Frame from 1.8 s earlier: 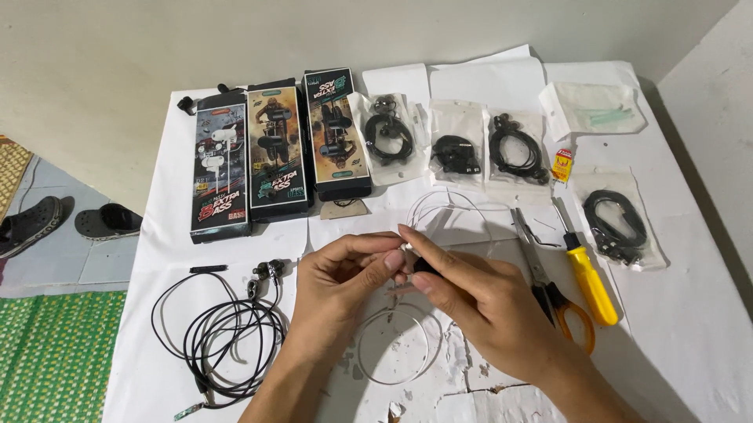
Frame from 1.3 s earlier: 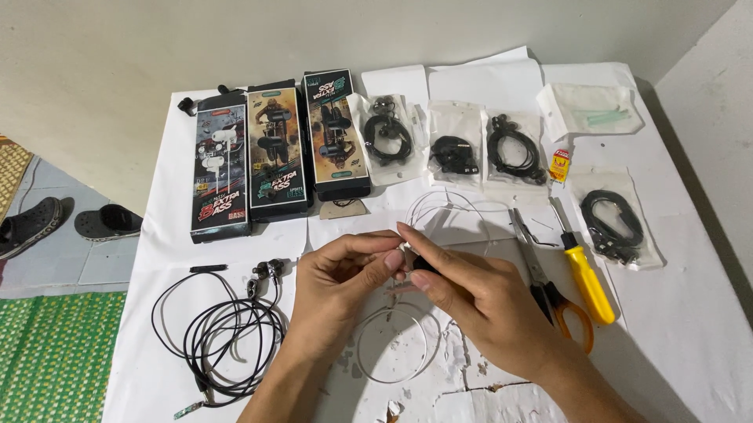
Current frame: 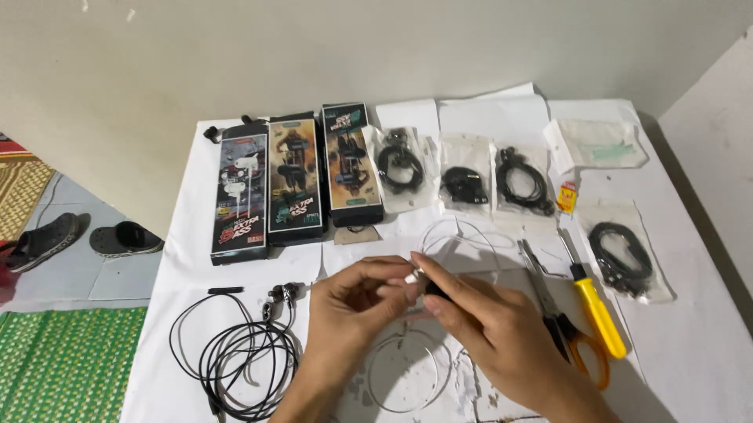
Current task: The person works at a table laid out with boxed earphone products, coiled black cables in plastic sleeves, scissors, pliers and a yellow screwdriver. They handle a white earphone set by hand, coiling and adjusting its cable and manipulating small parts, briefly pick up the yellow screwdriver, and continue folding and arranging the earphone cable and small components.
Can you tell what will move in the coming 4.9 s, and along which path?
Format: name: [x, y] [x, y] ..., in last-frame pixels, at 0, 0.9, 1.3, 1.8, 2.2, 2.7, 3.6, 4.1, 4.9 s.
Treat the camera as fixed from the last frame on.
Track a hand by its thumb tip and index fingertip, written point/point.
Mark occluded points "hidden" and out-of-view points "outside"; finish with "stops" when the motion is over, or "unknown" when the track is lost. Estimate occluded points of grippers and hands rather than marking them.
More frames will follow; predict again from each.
yellow and black utility knife: [437, 290] [434, 290] [433, 289] [434, 289] [451, 305] [440, 299] [434, 293] [427, 293] [434, 296]
left hand: [412, 292]/[410, 271] [415, 298]/[414, 279] [416, 300]/[414, 272] [417, 299]/[411, 264] [393, 280]/[405, 262] [400, 283]/[416, 271] [399, 280]/[413, 281] [395, 278]/[411, 279] [401, 287]/[407, 277]

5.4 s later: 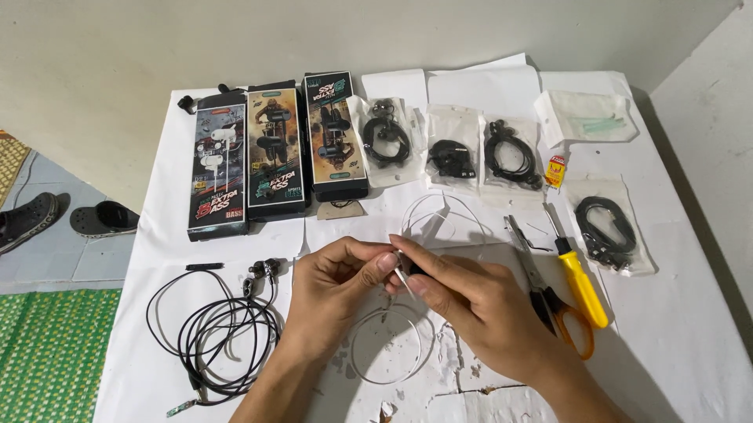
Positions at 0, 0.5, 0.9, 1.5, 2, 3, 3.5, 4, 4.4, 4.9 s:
yellow and black utility knife: [419, 271] [419, 272] [425, 264] [424, 265] [425, 267] [422, 263] [444, 285] stops
left hand: [388, 264]/[394, 259] [384, 261]/[397, 250] [402, 276]/[405, 241] [395, 263]/[409, 258] [392, 259]/[410, 259] [403, 269]/[405, 250] [398, 269]/[393, 243] [401, 271]/[398, 246] [399, 272]/[396, 247] [397, 275]/[394, 256]
right hand: [415, 292]/[395, 239] [415, 293]/[396, 238] [420, 282]/[405, 229] [418, 283]/[402, 231] [415, 286]/[402, 229] [415, 281]/[399, 230] [416, 285]/[410, 222] [413, 291]/[401, 228] [414, 291]/[399, 231] [415, 292]/[395, 235]

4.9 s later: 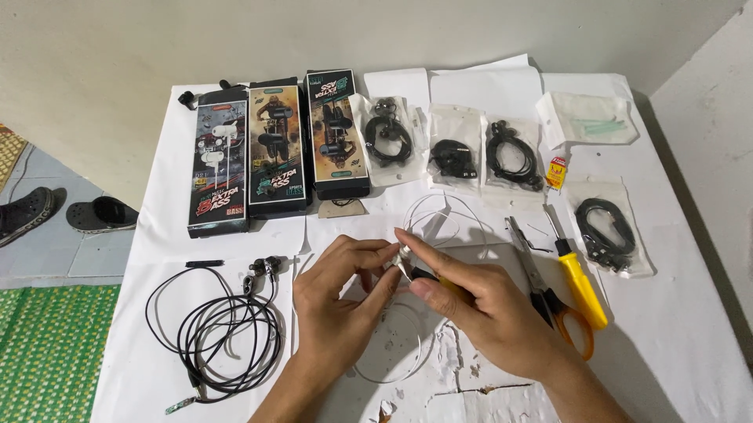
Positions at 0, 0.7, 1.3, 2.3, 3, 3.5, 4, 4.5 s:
white wired earphones: [400, 256] [399, 256] [385, 245] [399, 252] [399, 258] [399, 254] stops
yellow and black utility knife: [442, 283] [423, 275] [426, 271] [445, 288] [424, 271] [423, 269] [420, 267] [442, 285]
left hand: [401, 274]/[398, 255] [401, 276]/[400, 252] [394, 271]/[392, 237] [395, 270]/[401, 237] [397, 273]/[397, 248] [398, 271]/[397, 246] [399, 275]/[390, 251] [392, 270]/[378, 232]
right hand: [419, 291]/[400, 234] [419, 289]/[405, 237] [429, 286]/[409, 246] [418, 296]/[407, 237] [423, 292]/[403, 240] [423, 290]/[402, 242] [418, 287]/[399, 238] [418, 293]/[399, 236]

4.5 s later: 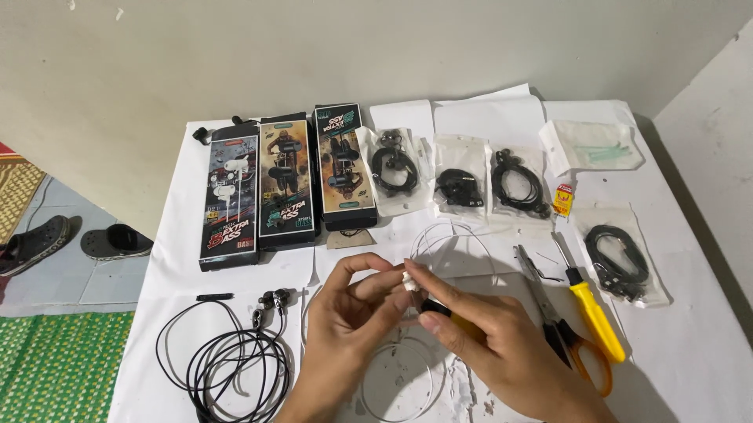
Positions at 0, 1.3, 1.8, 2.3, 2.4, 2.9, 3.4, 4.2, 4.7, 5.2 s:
white wired earphones: [408, 283] [401, 281] [402, 289] [394, 276] [393, 276] [397, 274] [393, 276] [404, 270] stops
yellow and black utility knife: [454, 318] [428, 305] [418, 303] [470, 340] [471, 339] [450, 333] [431, 307] [421, 291] [416, 282] [424, 286]
left hand: [404, 304]/[388, 264] [398, 296]/[391, 258] [397, 297]/[390, 264] [392, 291]/[380, 256] [392, 293]/[383, 256] [401, 295]/[387, 257] [400, 291]/[386, 256] [403, 294]/[407, 274] [401, 290]/[403, 270] [401, 291]/[398, 266]
right hand: [430, 327]/[410, 269] [426, 326]/[404, 276] [422, 325]/[402, 280] [429, 293]/[398, 257] [434, 289]/[396, 252] [421, 295]/[396, 255] [419, 293]/[397, 264] [421, 309]/[406, 262] [413, 301]/[404, 256] [419, 303]/[407, 252]

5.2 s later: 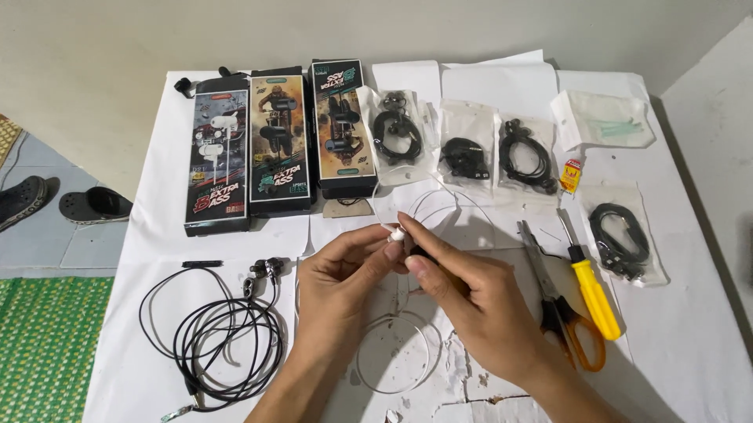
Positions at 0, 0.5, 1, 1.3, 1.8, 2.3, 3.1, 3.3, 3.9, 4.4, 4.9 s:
yellow and black utility knife: [421, 254] [443, 273] [416, 251] [416, 245] [434, 266] [410, 250] [430, 265] [427, 263] [422, 257] [414, 252] [414, 247]
left hand: [396, 259]/[393, 234] [394, 255]/[397, 234] [399, 253]/[400, 240] [402, 255]/[402, 241] [395, 249]/[399, 237] [396, 249]/[397, 236] [393, 249]/[394, 234] [394, 251]/[397, 235] [396, 250]/[398, 239] [398, 255]/[398, 246] [402, 256]/[401, 250]

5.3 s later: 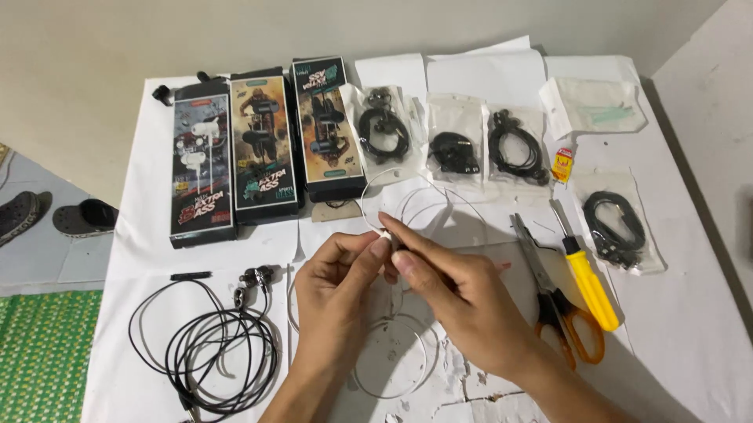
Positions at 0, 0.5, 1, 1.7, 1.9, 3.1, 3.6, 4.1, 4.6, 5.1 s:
white wired earphones: [385, 235] [379, 230] [380, 231] [381, 234] [380, 235] [380, 230] [385, 231] [392, 234] [403, 247] [400, 250]
yellow and black utility knife: [404, 249] [418, 261] [398, 249] [400, 253] [396, 246] [519, 262] [465, 273] [477, 266] [477, 267] [448, 286]
left hand: [383, 252]/[388, 246] [372, 244]/[379, 234] [381, 248]/[380, 243] [381, 249]/[381, 247] [380, 250]/[380, 247] [391, 249]/[391, 217] [392, 251]/[389, 207] [390, 253]/[396, 220] [408, 265]/[413, 235] [407, 268]/[409, 236]
right hand: [402, 266]/[387, 218] [397, 271]/[384, 214] [396, 273]/[383, 223] [396, 274]/[382, 223] [398, 271]/[382, 223] [491, 248]/[454, 204] [426, 279]/[420, 270] [434, 270]/[417, 247] [436, 269]/[425, 222] [411, 292]/[400, 215]

